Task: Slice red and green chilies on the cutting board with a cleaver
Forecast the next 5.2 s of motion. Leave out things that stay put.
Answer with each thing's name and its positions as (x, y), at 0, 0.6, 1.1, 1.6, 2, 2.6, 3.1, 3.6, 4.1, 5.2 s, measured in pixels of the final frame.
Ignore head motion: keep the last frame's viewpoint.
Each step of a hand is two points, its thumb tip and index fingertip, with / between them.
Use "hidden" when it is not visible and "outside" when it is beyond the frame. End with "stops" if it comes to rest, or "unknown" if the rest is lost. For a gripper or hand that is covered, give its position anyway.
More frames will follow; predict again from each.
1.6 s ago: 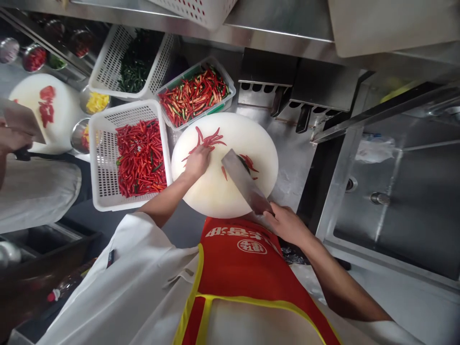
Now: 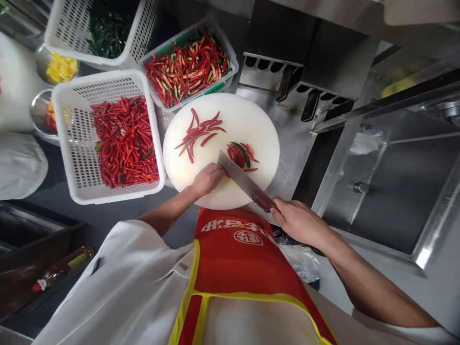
steel cleaver: (246, 182) (234, 170) (235, 186) (242, 176) (244, 183) (250, 174) (250, 176) (243, 176) (230, 161) (246, 171)
left hand: (223, 176)/(227, 174) (224, 175)/(227, 174) (203, 141)/(204, 142) (221, 175)/(223, 175) (220, 175)/(224, 174) (216, 150)/(219, 150) (214, 154)/(215, 157) (220, 166)/(223, 166) stops
right hand: (273, 208)/(275, 214) (258, 195)/(259, 198) (260, 210)/(262, 216) (262, 204)/(264, 209) (262, 204)/(264, 208) (270, 204)/(267, 207) (266, 203)/(265, 206) (261, 201)/(261, 205) (249, 189)/(250, 192) (262, 200)/(263, 205)

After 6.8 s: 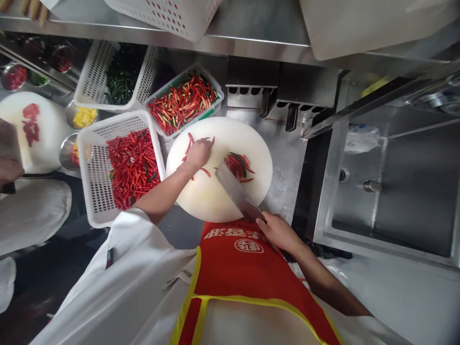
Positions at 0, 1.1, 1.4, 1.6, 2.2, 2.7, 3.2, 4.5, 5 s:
steel cleaver: (238, 193) (242, 182) (244, 183) (248, 188) (244, 178) (246, 184) (243, 185) (242, 184) (235, 187)
slim red chili: (206, 172) (206, 172) (206, 172) (206, 172) (206, 172) (206, 172) (206, 172) (223, 192) (224, 196)
long red chili: (211, 142) (230, 182) (232, 183) (232, 183) hidden hidden hidden hidden hidden
left hand: (209, 146)/(212, 149) (226, 181)/(229, 182) (228, 179)/(231, 181) (227, 180)/(231, 181) (215, 162)/(218, 159) (215, 150)/(217, 149) (227, 184)/(229, 183) (216, 186)/(218, 185) (219, 188)/(222, 186)
right hand: (258, 218)/(259, 224) (260, 208)/(260, 212) (264, 210)/(264, 214) (269, 216)/(271, 222) (263, 204)/(264, 209) (262, 210)/(264, 215) (264, 212)/(264, 215) (263, 207)/(266, 210) (259, 207)/(260, 208)

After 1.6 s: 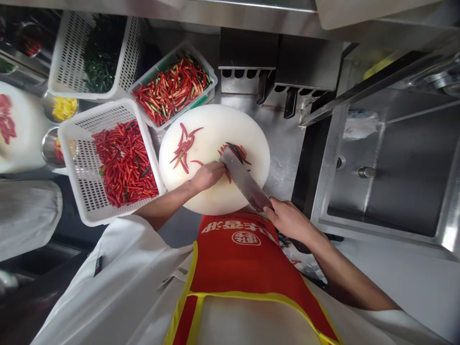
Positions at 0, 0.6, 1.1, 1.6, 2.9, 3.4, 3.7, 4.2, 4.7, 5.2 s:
steel cleaver: (245, 180) (241, 170) (243, 176) (239, 178) (238, 177) (232, 180) (234, 182) (219, 167) (236, 194) (236, 182)
slim red chili: (197, 162) (197, 162) (197, 162) (197, 162) (215, 183) (218, 186) (220, 186) (221, 186) hidden hidden
left hand: (223, 173)/(227, 174) (209, 154)/(213, 151) (209, 141)/(211, 140) (223, 177)/(225, 176) (212, 180)/(214, 178) (215, 181)/(218, 179) (218, 181)/(221, 179) (219, 182)/(222, 183) (194, 147)/(196, 148) (219, 184)/(223, 184)
right hand: (267, 208)/(269, 214) (260, 196)/(261, 201) (260, 202)/(261, 207) (262, 204)/(261, 206) (261, 199)/(263, 201) (256, 199)/(257, 200) (260, 205)/(261, 206) (242, 191)/(243, 192) (263, 215)/(268, 220) (262, 204)/(266, 209)

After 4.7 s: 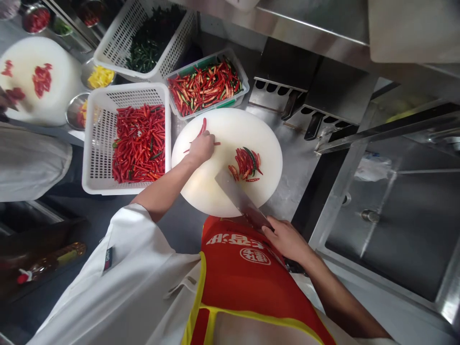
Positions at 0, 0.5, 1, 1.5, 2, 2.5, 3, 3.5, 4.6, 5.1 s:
steel cleaver: (241, 198) (243, 186) (235, 174) (242, 194) (246, 184) (248, 191) (243, 182) (244, 190) (243, 184) (238, 180)
slim red chili: hidden hidden hidden hidden (208, 166) (208, 166) (211, 167) (224, 181) hidden hidden
left hand: (210, 143)/(212, 145) (226, 184)/(229, 186) (226, 187)/(229, 187) (209, 142)/(210, 143) (227, 187)/(232, 188) (226, 186)/(231, 186) (211, 172)/(215, 169) (224, 185)/(227, 185) (221, 183)/(225, 182) (232, 172)/(230, 169)
right hand: (263, 226)/(267, 233) (265, 215)/(268, 220) (253, 200)/(255, 204) (262, 220)/(265, 226) (265, 216)/(264, 212) (272, 221)/(271, 221) (265, 215)/(266, 216) (271, 222)/(269, 223) (265, 214)/(264, 215) (257, 215)/(253, 210)

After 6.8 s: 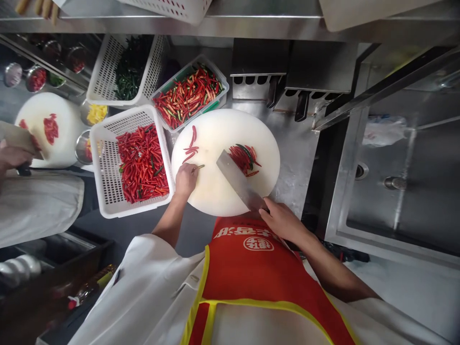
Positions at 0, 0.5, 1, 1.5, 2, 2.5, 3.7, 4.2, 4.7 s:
steel cleaver: (239, 182) (239, 190) (225, 177) (239, 184) (235, 187) (240, 179) (230, 171) (234, 172) (215, 171)
small red chili: (190, 157) (190, 157) (190, 157) (203, 167) (215, 182) hidden hidden hidden hidden
small red chili: hidden hidden hidden hidden (190, 152) (190, 152) (190, 152) (210, 176) (214, 180)
left hand: (198, 169)/(200, 170) (223, 190)/(226, 188) (223, 191)/(225, 191) (201, 168)/(204, 169) (216, 186)/(219, 184) (197, 164)/(200, 162) (201, 167)/(205, 166) (209, 176)/(212, 176) (213, 182)/(216, 181)
right hand: (261, 208)/(261, 210) (265, 214)/(265, 215) (248, 201)/(249, 202) (265, 206)/(265, 209) (262, 208)/(264, 210) (263, 200)/(268, 205) (251, 193)/(254, 198) (256, 195)/(259, 201) (242, 189)/(245, 193)

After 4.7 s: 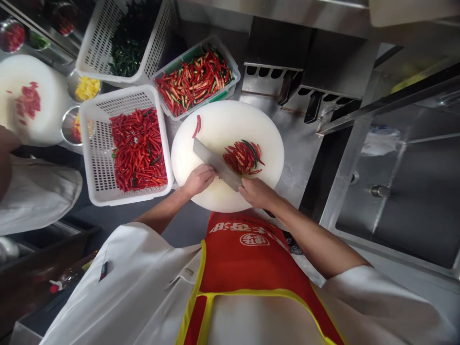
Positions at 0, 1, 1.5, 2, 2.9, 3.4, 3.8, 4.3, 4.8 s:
steel cleaver: (218, 166) (232, 173) (231, 183) (235, 168) (234, 178) (228, 169) (228, 189) stops
thick curved red chili: (198, 125) (198, 125) (198, 125) (198, 125) (218, 175) hidden hidden hidden hidden
left hand: (216, 177)/(218, 176) (213, 180)/(217, 178) (211, 179)/(214, 177) (199, 152)/(201, 154) (216, 177)/(220, 177) (215, 178)/(218, 177) (154, 150)/(148, 148) (150, 160)/(135, 151) (138, 161)/(133, 155)
right hand: (245, 187)/(247, 190) (255, 197)/(259, 204) (259, 204)/(262, 208) (257, 193)/(260, 199) (261, 201)/(264, 207) (249, 189)/(251, 195) (255, 208)/(258, 214) (249, 211)/(253, 217) (246, 210)/(250, 216)

